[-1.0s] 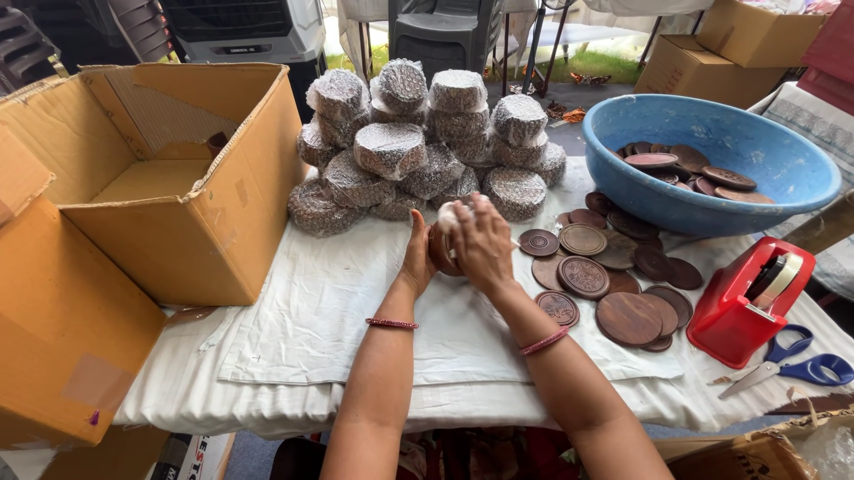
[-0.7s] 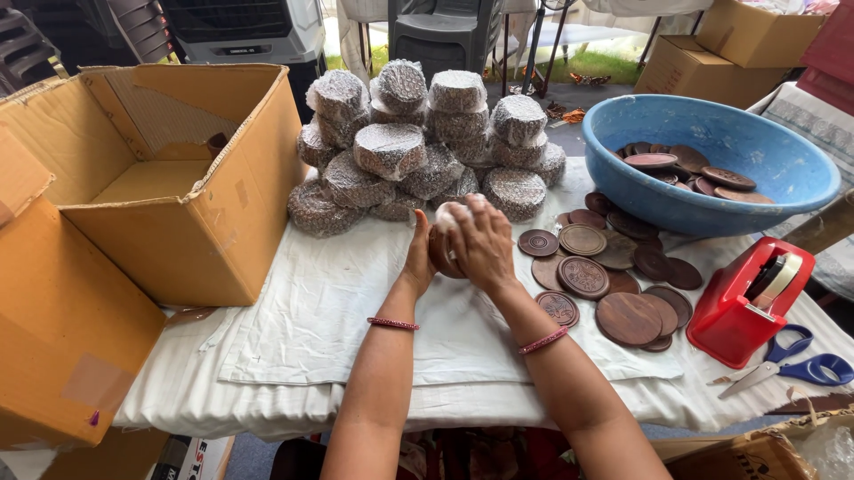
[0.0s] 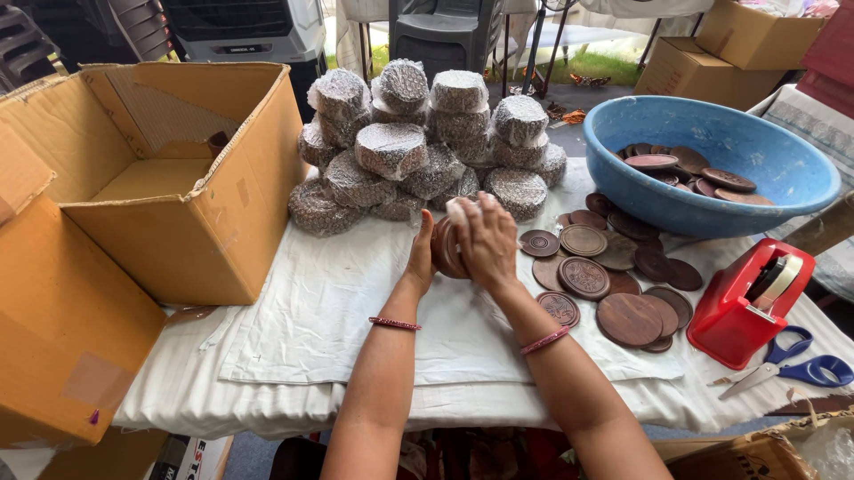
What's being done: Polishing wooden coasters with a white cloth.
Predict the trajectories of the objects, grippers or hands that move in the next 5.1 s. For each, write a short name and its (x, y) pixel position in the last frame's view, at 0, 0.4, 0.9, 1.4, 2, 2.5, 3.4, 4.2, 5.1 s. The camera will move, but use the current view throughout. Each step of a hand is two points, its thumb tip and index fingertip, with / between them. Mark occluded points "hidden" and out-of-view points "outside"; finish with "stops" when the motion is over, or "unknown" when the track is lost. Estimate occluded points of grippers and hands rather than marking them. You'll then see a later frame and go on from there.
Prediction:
small white polishing cloth: (459, 213) (449, 219) (456, 212) (449, 223) (459, 218) (461, 215) (434, 230) (441, 225) (456, 224)
left hand: (422, 212)/(458, 218) (424, 211)/(452, 215) (427, 212)/(452, 214) (431, 213)/(451, 215) (427, 212)/(451, 215) (412, 212)/(449, 217) (420, 213)/(447, 214) (421, 213)/(436, 216) (424, 212)/(428, 217)
right hand: (460, 220)/(467, 196) (449, 233)/(455, 202) (455, 227)/(460, 200) (448, 239)/(449, 206) (454, 232)/(465, 198) (457, 231)/(468, 196) (419, 260)/(432, 214) (435, 245)/(447, 209) (448, 236)/(461, 203)

